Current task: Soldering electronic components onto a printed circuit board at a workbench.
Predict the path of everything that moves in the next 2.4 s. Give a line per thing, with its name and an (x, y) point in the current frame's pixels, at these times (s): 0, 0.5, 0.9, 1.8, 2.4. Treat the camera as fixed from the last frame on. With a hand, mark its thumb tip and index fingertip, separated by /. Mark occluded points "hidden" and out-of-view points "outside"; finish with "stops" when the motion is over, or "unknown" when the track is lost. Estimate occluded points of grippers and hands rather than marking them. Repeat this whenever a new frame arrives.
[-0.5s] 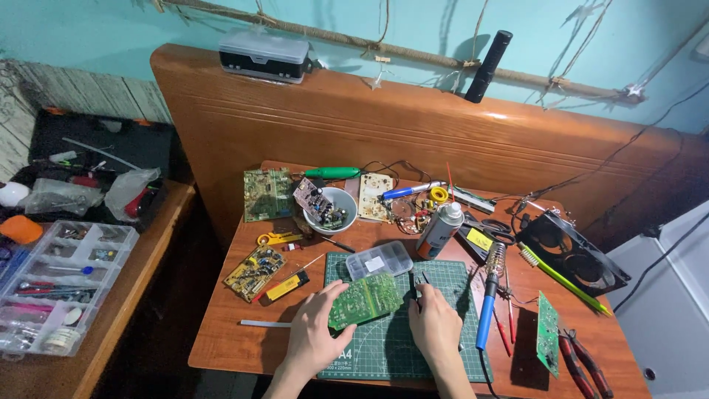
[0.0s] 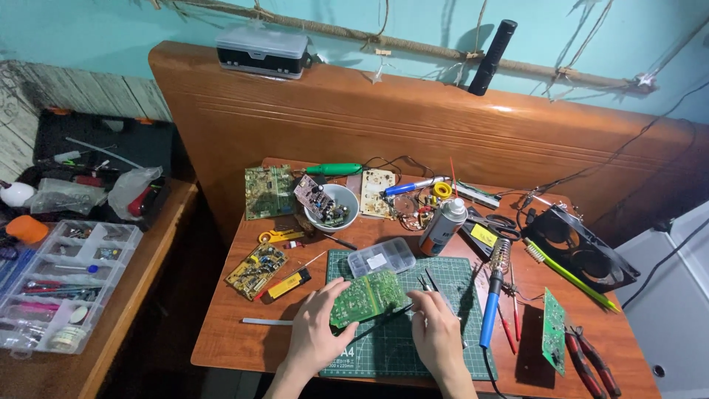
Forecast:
thin black hand tool: (391, 317) (388, 316) (393, 330) (387, 333) (403, 335)
right hand: (422, 309)/(408, 293) (406, 318)/(401, 313) (430, 337)/(421, 340) (413, 332)/(411, 331) (417, 350)/(420, 331)

